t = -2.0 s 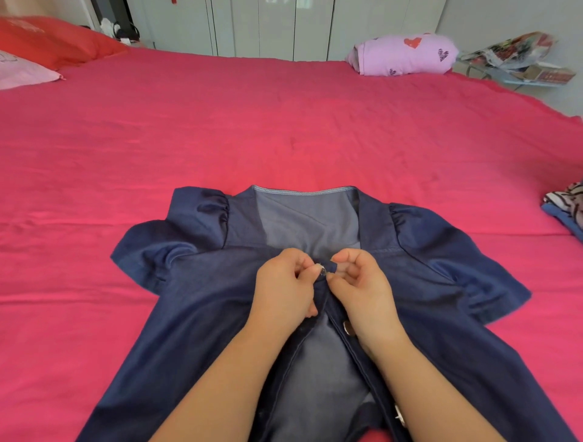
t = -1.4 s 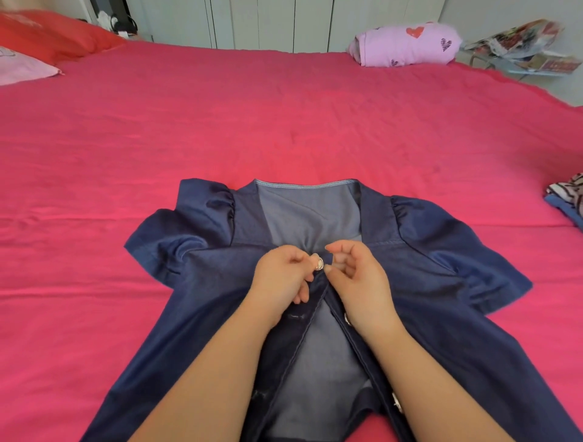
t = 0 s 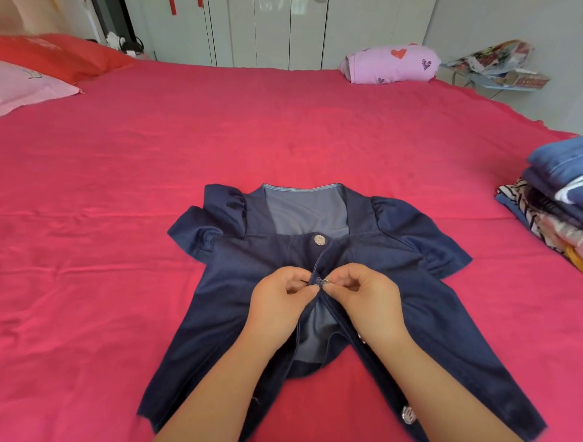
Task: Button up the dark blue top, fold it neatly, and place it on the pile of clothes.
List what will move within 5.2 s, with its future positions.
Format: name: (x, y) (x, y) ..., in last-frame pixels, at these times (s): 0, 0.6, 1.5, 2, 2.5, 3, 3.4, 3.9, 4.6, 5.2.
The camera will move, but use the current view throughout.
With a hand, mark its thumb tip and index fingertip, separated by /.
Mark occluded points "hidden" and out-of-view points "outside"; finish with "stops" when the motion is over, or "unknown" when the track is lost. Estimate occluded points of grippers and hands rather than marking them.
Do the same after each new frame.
dark blue buttoned top: (319, 292) (326, 292) (328, 296) (327, 295) (335, 300) (335, 300) (331, 299) (329, 303) (334, 308) (337, 335)
left hand: (316, 285)/(319, 277) (320, 286)/(324, 287) (327, 308)/(314, 294) (302, 317)/(307, 324) (330, 321)/(340, 317) (335, 330)/(343, 321) (342, 323)/(348, 321) (334, 324)/(339, 325) (320, 390)/(325, 382) (339, 411)/(346, 353)
right hand: (325, 284)/(324, 284) (329, 285)/(322, 281) (345, 323)/(345, 307) (361, 335)/(347, 325) (347, 332)/(345, 333) (350, 341)/(348, 342) (348, 322)/(343, 313) (343, 334)/(345, 311) (366, 398)/(364, 404) (353, 420)/outside

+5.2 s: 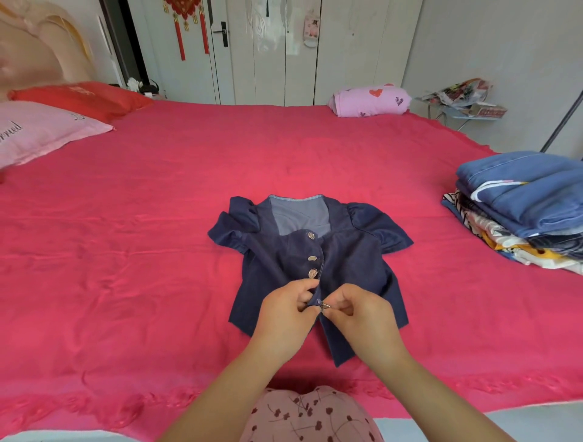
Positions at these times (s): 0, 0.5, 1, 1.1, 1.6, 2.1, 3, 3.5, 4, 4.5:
dark blue buttoned top: (314, 264) (314, 266) (315, 263) (315, 263) (314, 269) (316, 273) (315, 274) (315, 276) (309, 246) (312, 255)
left hand: (316, 304)/(320, 276) (313, 306)/(323, 285) (318, 291)/(312, 275) (319, 291)/(313, 281) (241, 319)/(249, 281) (217, 298)/(239, 273) (276, 242)/(283, 228) (264, 227)/(259, 221) (249, 179)/(247, 177) (296, 234)/(289, 219)
right hand: (324, 311)/(325, 312) (324, 309)/(319, 306) (329, 297)/(326, 281) (328, 292)/(327, 277) (410, 324)/(386, 288) (428, 287)/(402, 269) (338, 245)/(330, 228) (345, 229)/(343, 216) (354, 191)/(358, 183) (324, 228)/(326, 216)

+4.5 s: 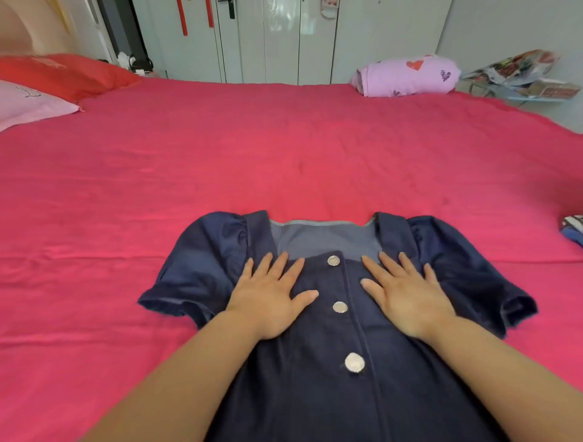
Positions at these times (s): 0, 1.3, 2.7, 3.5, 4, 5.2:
dark blue buttoned top: (342, 333) (345, 341) (247, 333) (225, 396) (225, 406) outside
left hand: (314, 292)/(300, 258) (276, 325)/(267, 285) (207, 260)/(185, 265) (199, 347)/(187, 342) outside/(190, 422) outside
right hand: (362, 281)/(364, 254) (454, 241)/(450, 254) outside/(181, 372) (227, 440)/(241, 372) outside/(322, 412) outside

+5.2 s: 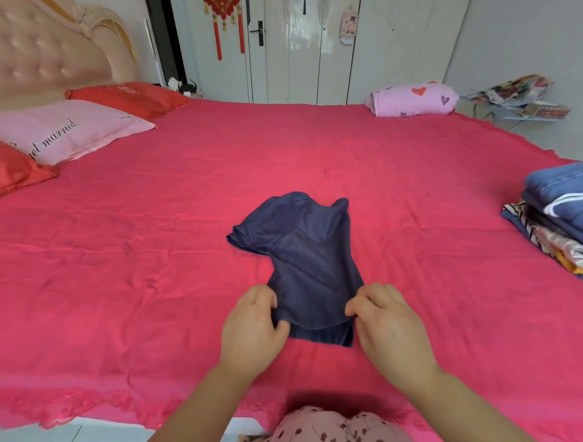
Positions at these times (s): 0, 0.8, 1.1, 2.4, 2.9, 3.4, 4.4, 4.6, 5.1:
left hand: (278, 323)/(274, 311) (302, 304)/(295, 275) (301, 344)/(291, 290) (275, 229)/(272, 224) (309, 248)/(305, 231) (291, 237)/(283, 237) (306, 254)/(303, 236) (306, 254)/(303, 234) (326, 275)/(307, 240)
right hand: (369, 315)/(354, 310) (323, 299)/(320, 274) (339, 346)/(331, 299) (366, 234)/(360, 234) (321, 243)/(321, 230) (338, 238)/(338, 235) (315, 252)/(312, 236) (315, 250)/(312, 235) (337, 267)/(364, 242)

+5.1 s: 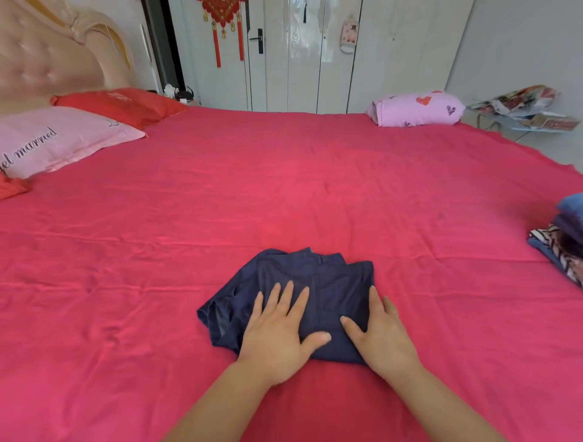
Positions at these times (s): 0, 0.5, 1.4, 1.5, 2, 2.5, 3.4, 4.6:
dark blue buttoned top: (305, 303) (288, 280) (232, 297) (243, 301) (239, 321) (249, 323) (293, 308) outside
left hand: (329, 330)/(305, 279) (305, 319)/(283, 272) (222, 336)/(229, 331) (198, 331)/(203, 330) (187, 334)/(181, 309) (240, 304)/(231, 280) (261, 306)/(249, 296) outside
right hand: (342, 315)/(373, 281) (318, 275)/(326, 244) (256, 306)/(268, 296) (266, 315)/(281, 300) (265, 318)/(287, 285) (260, 305)/(261, 280) (331, 301)/(332, 288) outside

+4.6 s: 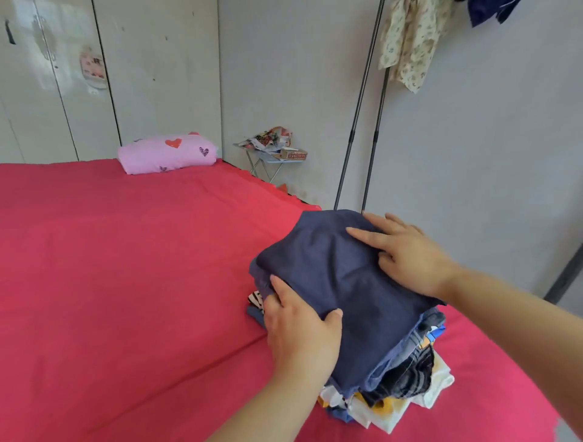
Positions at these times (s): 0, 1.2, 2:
dark blue buttoned top: (344, 283) (341, 303) (341, 303)
left hand: (335, 301)/(274, 268) (358, 286)/(332, 295) (376, 251)/(329, 252)
right hand: (381, 250)/(345, 224) (352, 268)/(342, 264) (347, 244)/(327, 240)

